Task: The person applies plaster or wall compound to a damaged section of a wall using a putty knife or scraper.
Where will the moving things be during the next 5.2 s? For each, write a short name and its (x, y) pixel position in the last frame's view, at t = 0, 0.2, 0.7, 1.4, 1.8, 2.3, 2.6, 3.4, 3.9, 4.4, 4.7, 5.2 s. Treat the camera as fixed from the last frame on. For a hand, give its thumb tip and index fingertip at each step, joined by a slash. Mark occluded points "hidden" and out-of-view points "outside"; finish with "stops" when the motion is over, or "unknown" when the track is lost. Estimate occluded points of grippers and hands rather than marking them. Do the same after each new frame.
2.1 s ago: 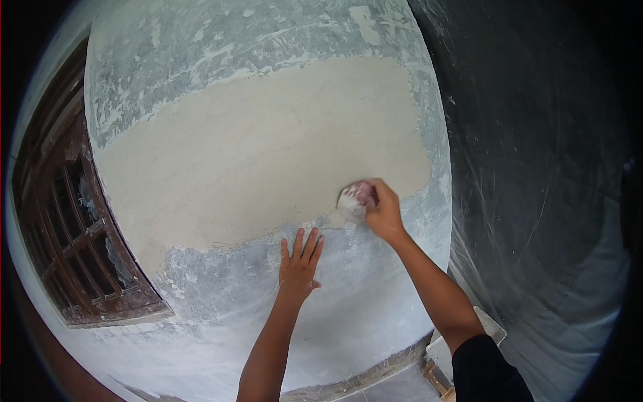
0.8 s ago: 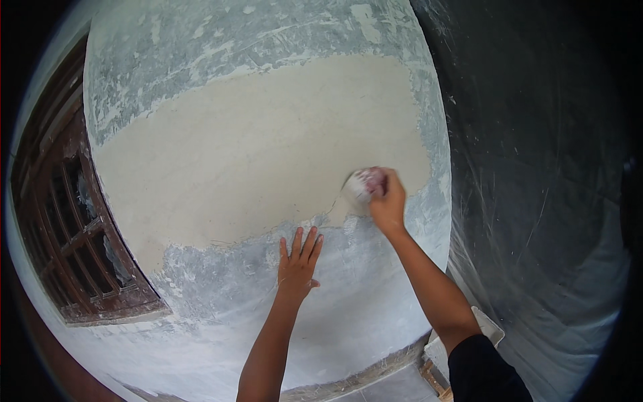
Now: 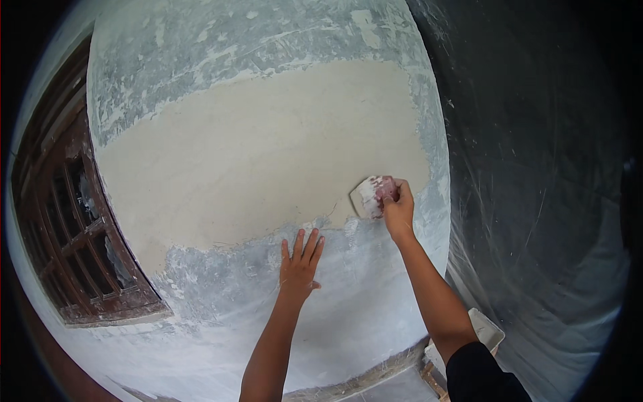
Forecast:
red plastic putty scraper: (373, 196) (382, 218) (434, 280) (477, 354) (459, 390) (456, 391) (463, 397) (484, 335) (484, 338) (467, 349) (440, 334) (407, 289)
right hand: (386, 193)/(387, 182) (391, 218)/(391, 208) (442, 279)/(443, 271) (483, 354)/(484, 350) (463, 392)/(466, 388) (461, 392)/(462, 389) (468, 398)/(470, 395) (489, 335)/(488, 328) (489, 339)/(488, 331) (474, 345)/(471, 341) (448, 333)/(446, 327) (416, 295)/(413, 283)

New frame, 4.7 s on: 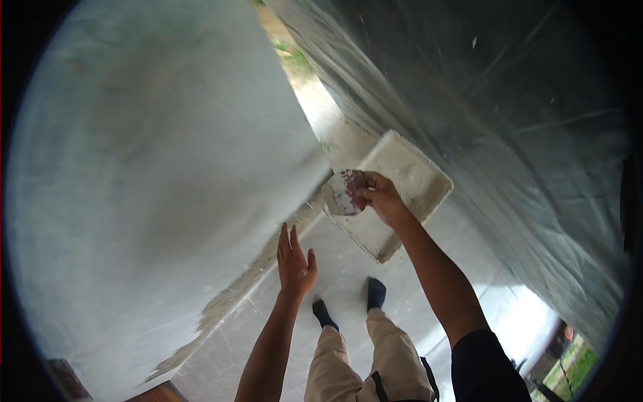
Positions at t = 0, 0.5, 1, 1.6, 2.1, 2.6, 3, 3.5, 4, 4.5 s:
red plastic putty scraper: (345, 192) (192, 170) (30, 226) hidden (26, 224) hidden hidden hidden hidden hidden
left hand: (308, 252)/(292, 227) (171, 254)/(140, 226) (60, 273)/(30, 254) unknown
right hand: (359, 191)/(354, 178) (213, 180)/(202, 149) (43, 238)/(28, 215) unknown

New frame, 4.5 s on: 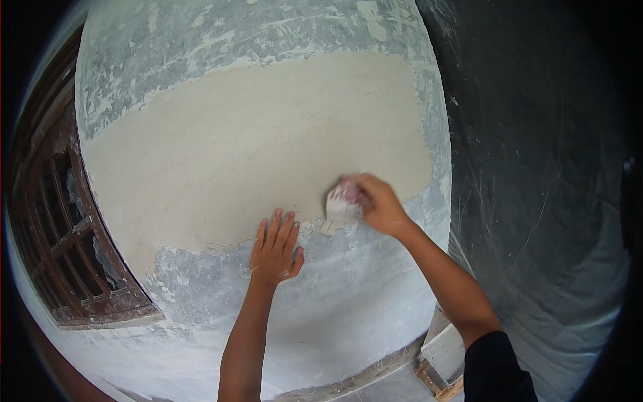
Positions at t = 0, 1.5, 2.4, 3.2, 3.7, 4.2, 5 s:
red plastic putty scraper: (345, 200) (352, 199) (357, 203) (388, 180) (371, 188) (362, 213) (374, 215)
right hand: (367, 189)/(354, 176) (373, 187)/(363, 172) (380, 195)/(379, 184) (391, 188)/(392, 173) (387, 189)/(385, 176) (384, 213)/(385, 199) (386, 218)/(392, 206)

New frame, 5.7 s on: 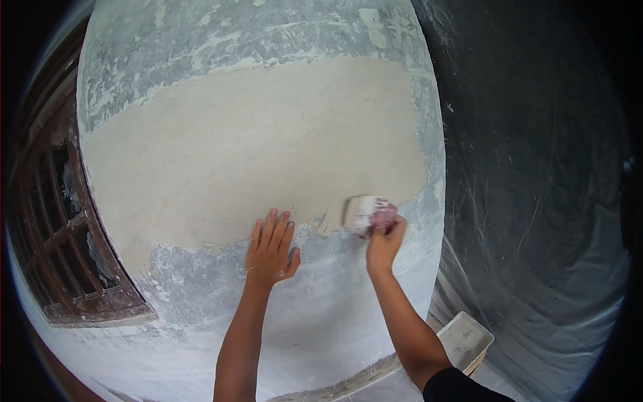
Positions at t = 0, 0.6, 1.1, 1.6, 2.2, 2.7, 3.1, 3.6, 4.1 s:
red plastic putty scraper: (370, 216) (363, 233) (362, 241) (345, 233) (354, 237) (338, 233) (338, 232) (328, 259) (330, 269)
right hand: (373, 224)/(381, 211) (368, 236)/(376, 230) (367, 246)/(376, 238) (355, 239)/(365, 229) (354, 250)/(355, 236) (342, 245)/(342, 237) (342, 245)/(341, 236) (336, 267)/(334, 258) (336, 274)/(334, 265)

